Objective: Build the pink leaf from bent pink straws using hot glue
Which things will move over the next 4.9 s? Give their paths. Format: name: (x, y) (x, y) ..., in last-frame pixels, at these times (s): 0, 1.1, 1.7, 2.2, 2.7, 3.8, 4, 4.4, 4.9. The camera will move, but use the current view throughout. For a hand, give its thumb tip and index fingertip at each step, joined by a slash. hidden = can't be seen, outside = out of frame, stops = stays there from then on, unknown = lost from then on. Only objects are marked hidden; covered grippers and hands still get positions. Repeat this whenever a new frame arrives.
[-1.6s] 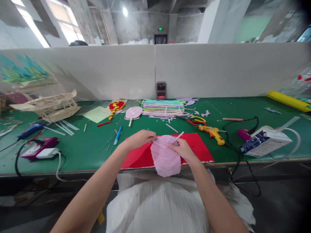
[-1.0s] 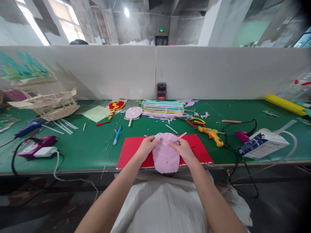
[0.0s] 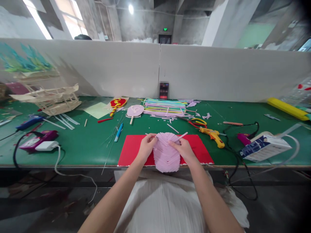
pink straw leaf: (167, 153) (167, 154) (166, 153) (163, 149) (158, 151) (158, 153) stops
bent pink straw: (173, 142) (173, 142) (171, 141) (167, 137) (165, 142) (163, 142) (163, 142) (163, 142) (155, 138)
yellow hot glue gun: (213, 135) (213, 135) (213, 135) (213, 135) (212, 132) (196, 123) (186, 128) (185, 130) (184, 132)
left hand: (157, 139)/(158, 137) (162, 141)/(162, 139) (161, 140)/(160, 139) (158, 137)/(157, 136) (156, 138)/(153, 140) (150, 138)/(153, 135) (154, 143)/(156, 143) (157, 145)/(159, 146) (152, 142)/(155, 137)
right hand: (169, 142)/(169, 140) (168, 143)/(168, 140) (174, 137)/(172, 139) (178, 135)/(175, 136) (211, 134)/(217, 136) (193, 129)/(202, 126) (184, 134)/(191, 130) (183, 136)/(190, 132) (182, 139)/(189, 134)

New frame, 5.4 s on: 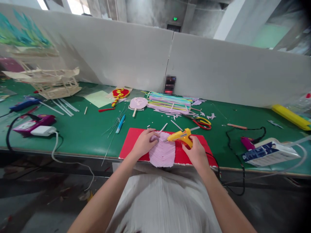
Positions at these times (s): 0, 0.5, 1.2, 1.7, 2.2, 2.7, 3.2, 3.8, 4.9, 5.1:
yellow hot glue gun: (182, 136) (181, 136) (181, 136) (180, 136) (181, 136) (184, 136) (187, 135) (190, 134) (208, 136) (209, 136)
left hand: (155, 141)/(159, 138) (155, 141)/(159, 138) (155, 140)/(160, 140) (155, 140)/(160, 140) (155, 140)/(160, 140) (155, 140)/(160, 140) (155, 141)/(160, 140) (155, 141)/(160, 140) (154, 133)/(158, 132) (153, 131)/(155, 132)
right hand: (184, 143)/(187, 138) (184, 143)/(187, 138) (185, 144)/(186, 140) (185, 143)/(185, 139) (186, 144)/(187, 140) (189, 143)/(190, 139) (192, 143)/(193, 139) (195, 142)/(196, 138) (206, 139)/(213, 140) (206, 139)/(213, 140)

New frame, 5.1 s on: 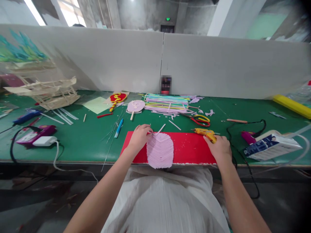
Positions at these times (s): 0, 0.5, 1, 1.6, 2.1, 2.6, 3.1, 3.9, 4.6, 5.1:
pink straw leaf: (160, 151) (160, 151) (160, 151) (157, 147) (157, 146) (180, 138) (169, 146) (167, 148) hidden hidden
bent pink straw: (157, 133) (156, 132) (150, 128) (141, 125) stops
yellow hot glue gun: (207, 133) (207, 133) (209, 132) (209, 132) (208, 133) (208, 133) (205, 129) (189, 137) stops
left hand: (150, 133)/(153, 134) (151, 133)/(153, 134) (146, 131)/(148, 130) (165, 143)/(163, 144) (176, 145)/(175, 147) (181, 148)/(181, 148) (160, 153)/(165, 147) (169, 157)/(170, 142) unknown
right hand: (205, 137)/(212, 137) (206, 137)/(211, 138) (208, 136)/(213, 136) (208, 136)/(212, 137) (208, 137)/(212, 136) (208, 137)/(212, 136) (205, 136)/(211, 131) (194, 144)/(195, 139) stops

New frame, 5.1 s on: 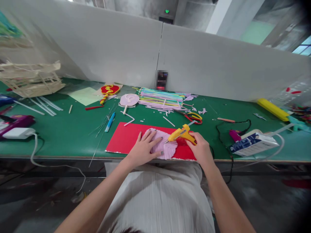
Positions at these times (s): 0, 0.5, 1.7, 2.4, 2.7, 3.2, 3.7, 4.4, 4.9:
pink straw leaf: hidden hidden hidden (164, 143) (163, 143) (165, 145) (158, 148) (155, 135) (155, 139)
yellow hot glue gun: (182, 133) (181, 133) (189, 133) (192, 132) (194, 131) (202, 132) stops
right hand: (188, 140)/(188, 136) (187, 140)/(186, 136) (194, 139)/(194, 135) (198, 138)/(198, 134) (198, 138)/(200, 133) (202, 134)/(207, 132) (182, 140)/(177, 135) (178, 140)/(176, 133) (176, 142)/(175, 134)

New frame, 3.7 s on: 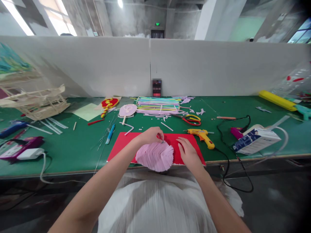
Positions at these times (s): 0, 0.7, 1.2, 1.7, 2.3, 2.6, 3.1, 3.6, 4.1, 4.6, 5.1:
pink straw leaf: (155, 156) (151, 143) (151, 147) stops
bent pink straw: (133, 127) (133, 127) (133, 127) (131, 129) (146, 122) (168, 148) (164, 135) stops
left hand: (162, 141)/(162, 141) (145, 131)/(143, 132) (132, 138)/(137, 133) (131, 133)/(131, 130) (140, 125)/(141, 125) (159, 145)/(160, 150) (134, 124)/(136, 129) (138, 128)/(139, 131) (140, 130)/(141, 131) stops
right hand: (180, 144)/(175, 140) (176, 145)/(174, 137) (175, 147)/(173, 139) (176, 148)/(173, 140) (176, 145)/(174, 140) (173, 133)/(169, 133) (174, 124)/(172, 126) stops

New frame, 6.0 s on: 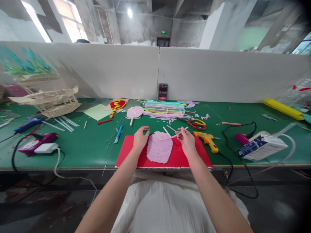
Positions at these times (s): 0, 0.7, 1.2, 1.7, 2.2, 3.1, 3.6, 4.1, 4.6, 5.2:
bent pink straw: (172, 137) (174, 135) (171, 137) (161, 142) (162, 142) (161, 141) (162, 141) (162, 142) (162, 145) (162, 145)
left hand: (148, 132)/(150, 129) (156, 133)/(155, 133) (153, 130)/(156, 133) (153, 128)/(158, 133) (159, 136)/(159, 133) (158, 134)/(157, 131) (158, 135)/(157, 132) (158, 136)/(157, 129) (160, 152)/(161, 139) (156, 152)/(157, 141)
right hand: (182, 127)/(179, 130) (185, 127)/(182, 129) (181, 127)/(181, 129) (171, 131)/(174, 134) (171, 131)/(173, 134) (172, 132)/(174, 132) (172, 132)/(174, 135) (172, 132)/(175, 128) (168, 135)/(170, 133) (168, 148)/(163, 139)

